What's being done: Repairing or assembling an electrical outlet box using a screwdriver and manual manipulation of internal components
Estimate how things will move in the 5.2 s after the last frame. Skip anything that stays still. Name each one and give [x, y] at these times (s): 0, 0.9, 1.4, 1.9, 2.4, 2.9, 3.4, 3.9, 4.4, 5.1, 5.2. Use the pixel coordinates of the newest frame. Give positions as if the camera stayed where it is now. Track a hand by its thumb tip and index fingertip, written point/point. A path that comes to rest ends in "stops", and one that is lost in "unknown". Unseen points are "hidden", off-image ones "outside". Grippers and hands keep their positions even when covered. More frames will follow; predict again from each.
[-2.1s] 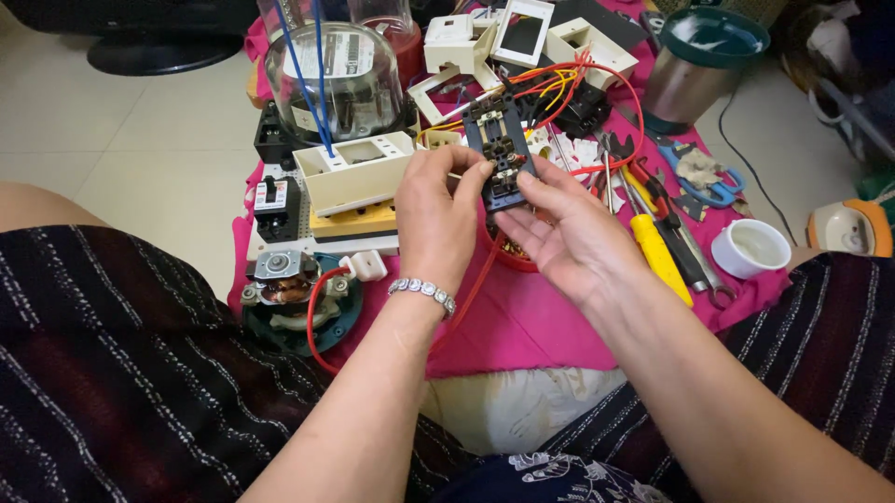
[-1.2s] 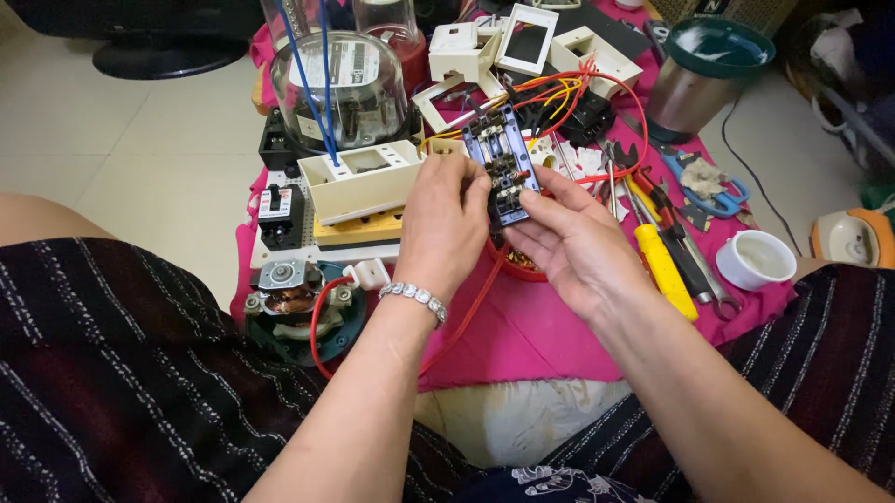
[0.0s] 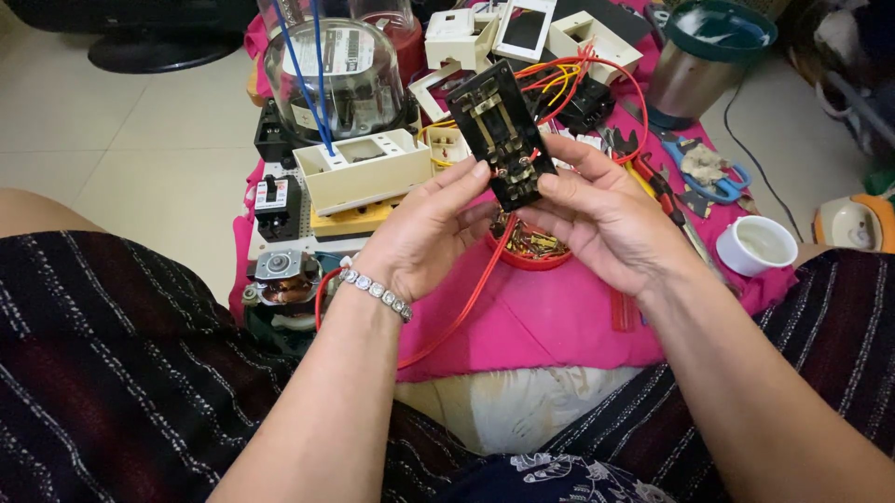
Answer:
black socket base with red cord: [501, 137] [480, 148] [436, 148] [456, 162] [455, 158] [457, 153] [459, 151] [463, 142] [460, 134] stops
long red-handled screwdriver: [622, 300] [622, 300] [619, 244] [601, 254] [595, 270] [596, 268] [597, 268] [590, 267] [597, 269] [600, 282] [597, 283]
left hand: [494, 169]/[496, 153] [488, 171]/[481, 160] [449, 166]/[433, 166] [464, 186]/[468, 173] [465, 185]/[466, 168] [468, 183]/[470, 168] [469, 182]/[471, 162] [471, 179]/[476, 159] [470, 175]/[473, 149] stops
right hand: [545, 181]/[543, 138] [526, 180]/[532, 151] [598, 274]/[624, 242] [603, 315]/[592, 256] [604, 317]/[586, 270] [606, 315]/[592, 271] [609, 317]/[593, 270] [614, 292]/[587, 276] [612, 295]/[601, 294] [639, 284]/[588, 289] [632, 277]/[608, 311]

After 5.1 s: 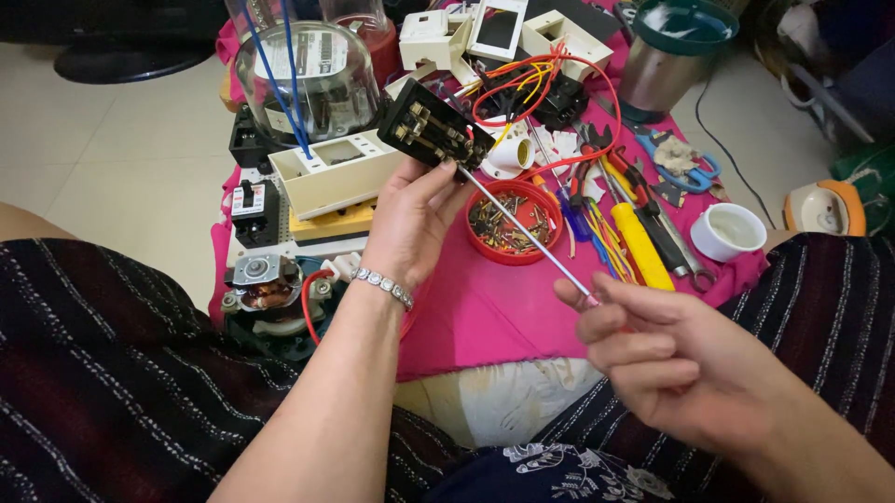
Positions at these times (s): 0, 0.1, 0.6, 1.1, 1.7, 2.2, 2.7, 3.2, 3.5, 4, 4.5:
black socket base with red cord: [435, 130] [435, 132] [438, 132] [441, 131] [438, 127] [435, 133] [450, 141] [458, 138] [457, 139] [439, 151] [449, 173]
long red-handled screwdriver: [571, 277] [570, 278] [574, 278] [570, 282] [561, 275] [559, 276] [587, 281] [574, 282] [582, 286] [621, 246] [585, 185]
left hand: [448, 170]/[450, 149] [447, 173]/[449, 152] [448, 173]/[454, 150] [448, 177]/[452, 152] [447, 175]/[451, 149] [443, 179]/[449, 157] [455, 186]/[461, 158] [464, 185]/[469, 155] [463, 184]/[468, 157] [443, 167]/[455, 164] [459, 171]/[452, 181]
right hand: [616, 278]/[567, 285] [609, 272]/[588, 306] [617, 277]/[594, 297] [600, 289]/[570, 307] [586, 297]/[552, 288] [572, 306]/[551, 280] [626, 285]/[559, 282] [587, 289]/[544, 313] [594, 293]/[550, 296] [623, 234]/[581, 250] [588, 215]/[607, 171]

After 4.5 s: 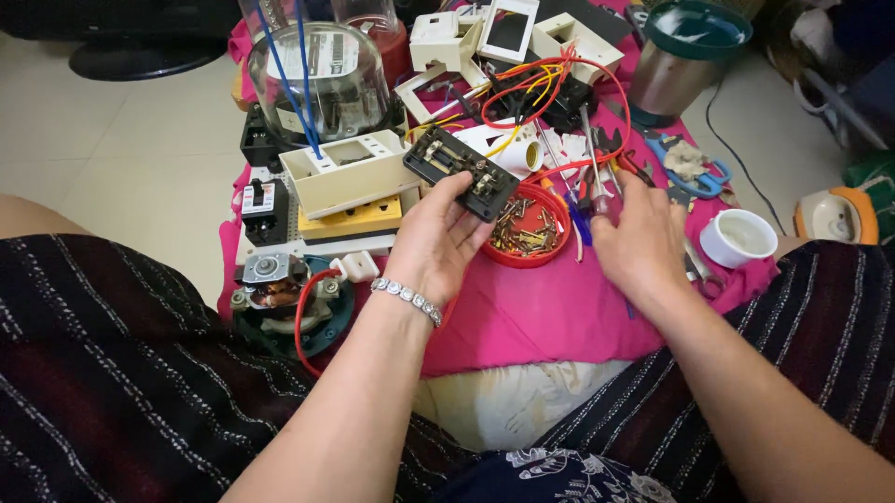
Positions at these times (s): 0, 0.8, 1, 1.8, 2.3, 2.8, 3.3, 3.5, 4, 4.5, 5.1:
black socket base with red cord: [460, 173] [512, 187] [521, 191] [440, 162] [436, 154] [468, 191] [473, 200] [471, 204] [469, 204] [479, 225] [491, 241]
cream socket cover with scorch marks: hidden [433, 145] [433, 145] [433, 145] [433, 145] [433, 145] [433, 145] [433, 145] [433, 145] [433, 145] [466, 149]
left hand: [471, 172]/[463, 181] [520, 201]/[517, 199] [527, 203]/[521, 211] [408, 146]/[442, 158] [399, 132]/[425, 143] [466, 175]/[460, 154] [460, 183]/[462, 175] [452, 188]/[455, 183] [452, 191]/[454, 188] [461, 214]/[477, 218] [474, 230]/[487, 233]
right hand: [599, 218]/[619, 174] [569, 206]/[557, 202] [578, 206]/[569, 205] [478, 253]/[466, 231] [528, 254]/[512, 248] [522, 265]/[505, 254] [520, 264]/[505, 253] [520, 265]/[506, 256] [519, 262]/[505, 253] [498, 184]/[502, 187] [501, 191]/[491, 180]

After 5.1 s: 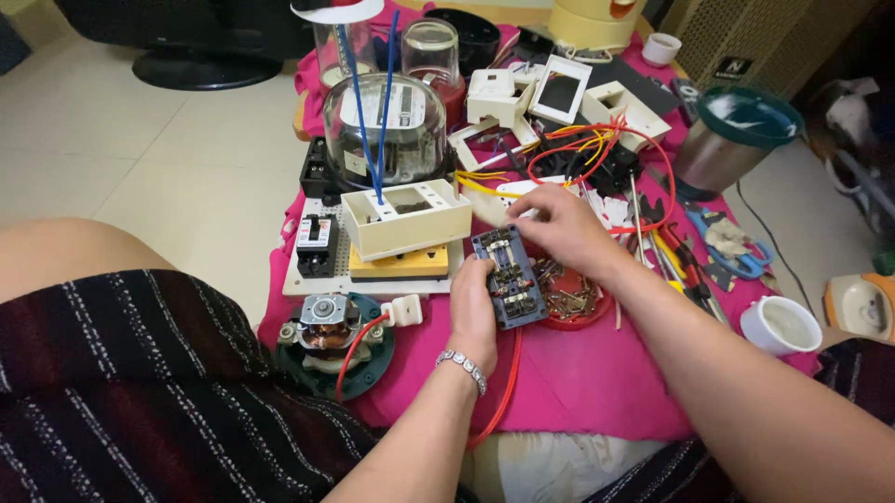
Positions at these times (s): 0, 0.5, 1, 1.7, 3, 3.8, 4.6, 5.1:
black socket base with red cord: [509, 277] [502, 276] [493, 250] [487, 233] [490, 229] [481, 234] [486, 226] [487, 228]
cream socket cover with scorch marks: [492, 208] [541, 218] [573, 224] [563, 238] [545, 226] [508, 239] stops
left hand: [492, 266]/[505, 268] [483, 263]/[498, 265] [471, 236]/[472, 232] [473, 217]/[471, 196] [464, 206]/[462, 193] [472, 203]/[474, 195] [514, 219]/[489, 190] [522, 221]/[496, 190]
right hand: [520, 226]/[510, 215] [562, 204]/[570, 209] [610, 237]/[610, 214] [597, 247]/[585, 210] [577, 242]/[571, 208] [546, 249]/[539, 227] [536, 260]/[530, 234] [543, 254]/[531, 225]

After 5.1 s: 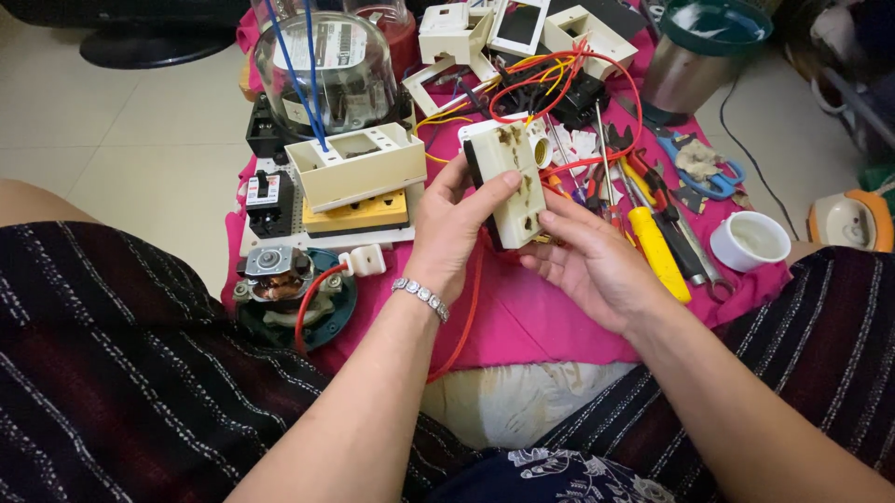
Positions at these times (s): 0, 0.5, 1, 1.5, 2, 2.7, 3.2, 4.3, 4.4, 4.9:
black socket base with red cord: [484, 189] [488, 197] [491, 188] [489, 183] [490, 191] [493, 195] [515, 191] [475, 183] [456, 177] [449, 192]
cream socket cover with scorch marks: [509, 186] [513, 191] [523, 190] [523, 190] [520, 197] [519, 199] [543, 190] [501, 192] [479, 194] [469, 210]
round red dish of screws: [520, 249] [520, 249] [520, 249] [520, 249] [520, 249] [520, 249] [520, 249] [520, 249] [520, 249] [536, 223]
left hand: [521, 178]/[493, 150] [521, 183]/[492, 156] [525, 180]/[500, 154] [526, 183]/[508, 161] [516, 183]/[503, 153] [510, 185]/[500, 157] [495, 162]/[501, 185] [527, 192]/[501, 199] [509, 200]/[478, 205] [488, 217]/[447, 212]
right hand: [542, 216]/[529, 188] [522, 229]/[532, 192] [502, 242]/[524, 209] [498, 246]/[522, 212] [535, 208]/[519, 206] [535, 204]/[523, 201] [561, 188]/[543, 199] [533, 215]/[543, 194] [571, 226]/[571, 214] [554, 243]/[561, 255]

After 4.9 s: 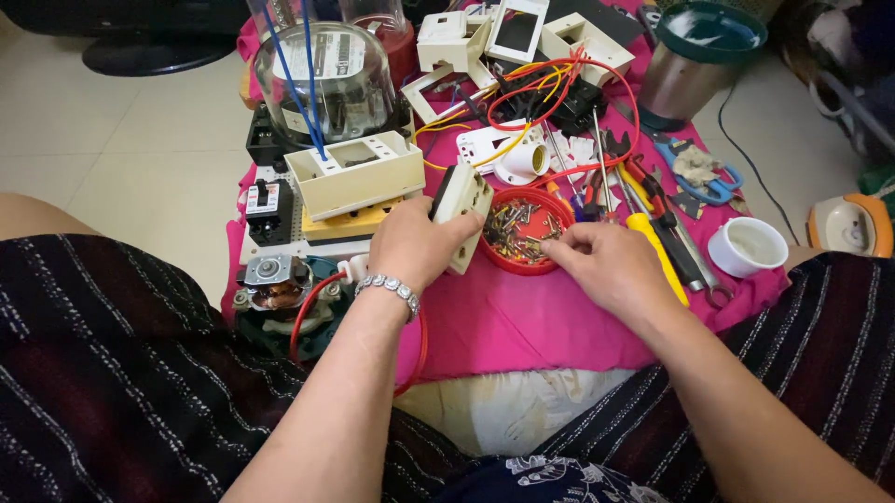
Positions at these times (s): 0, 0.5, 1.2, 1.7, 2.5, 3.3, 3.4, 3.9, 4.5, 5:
black socket base with red cord: [443, 198] [458, 208] [461, 210] [461, 209] [456, 207] stops
cream socket cover with scorch marks: [464, 217] [476, 227] [480, 226] [479, 226] [475, 225] stops
round red dish of screws: [527, 231] [538, 252] stops
left hand: [483, 223]/[443, 218] [495, 239]/[459, 213] [490, 232]/[459, 209] [490, 232]/[457, 210] [487, 228]/[448, 210] [489, 231]/[452, 213] [488, 232]/[450, 213] stops
right hand: [549, 249]/[556, 260] [574, 249]/[575, 244] [553, 241]/[537, 240] [559, 240]/[531, 233] [554, 254]/[513, 250] [579, 240]/[544, 240] [577, 240]/[541, 243] [566, 246]/[534, 241] [553, 246]/[519, 241] [563, 244]/[527, 241]

